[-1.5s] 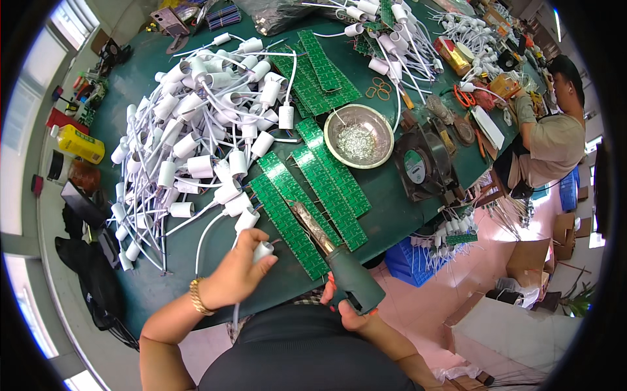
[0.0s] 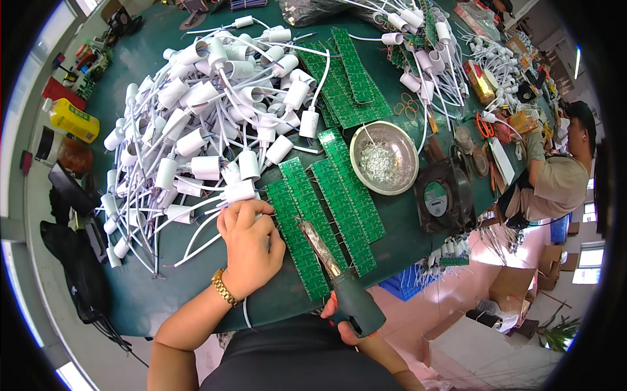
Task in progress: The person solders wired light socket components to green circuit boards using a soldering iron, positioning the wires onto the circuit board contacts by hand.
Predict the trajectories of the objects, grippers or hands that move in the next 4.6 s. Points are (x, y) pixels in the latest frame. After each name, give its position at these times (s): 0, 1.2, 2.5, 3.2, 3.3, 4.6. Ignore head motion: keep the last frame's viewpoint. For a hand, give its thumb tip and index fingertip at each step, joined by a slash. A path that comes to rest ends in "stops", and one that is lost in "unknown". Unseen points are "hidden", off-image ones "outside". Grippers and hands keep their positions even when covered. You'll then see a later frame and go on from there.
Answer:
soldering gun with dark green handle: (351, 296) (352, 305) (350, 309) (345, 305) (345, 306) (362, 274)
right hand: (335, 334)/(329, 293) (332, 329)/(329, 313) (328, 343)/(327, 309) (326, 331)/(322, 314) (325, 332)/(321, 313) (364, 312)/(330, 278)

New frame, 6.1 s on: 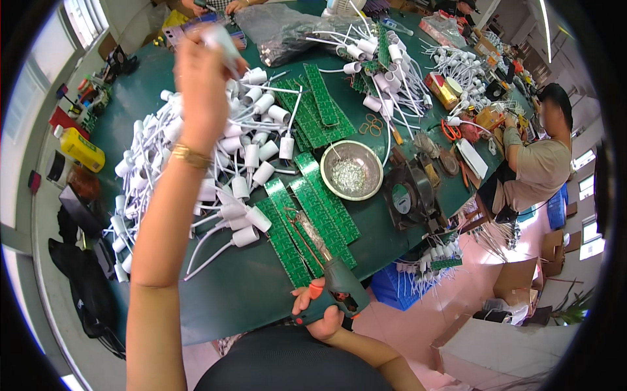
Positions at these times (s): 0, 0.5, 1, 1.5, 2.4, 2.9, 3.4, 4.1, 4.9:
soldering gun with dark green handle: (341, 279) (344, 281) (342, 316) (342, 322) (338, 325) (344, 327) (346, 316) stops
white wired light socket: (221, 45) (253, 256) (253, 247) (252, 246) (253, 246) (251, 247) (254, 251) (258, 256) (260, 256)
left hand: (218, 46)/(217, 30) (265, 272)/(269, 261) (264, 255)/(269, 247) (263, 256)/(265, 251) stops
right hand: (337, 311)/(314, 280) (343, 316)/(315, 286) (318, 339)/(318, 312) (317, 345)/(323, 329) (317, 349)/(319, 320) (321, 339)/(326, 328) (320, 338)/(320, 318) (326, 335)/(322, 318) (324, 339)/(321, 325)

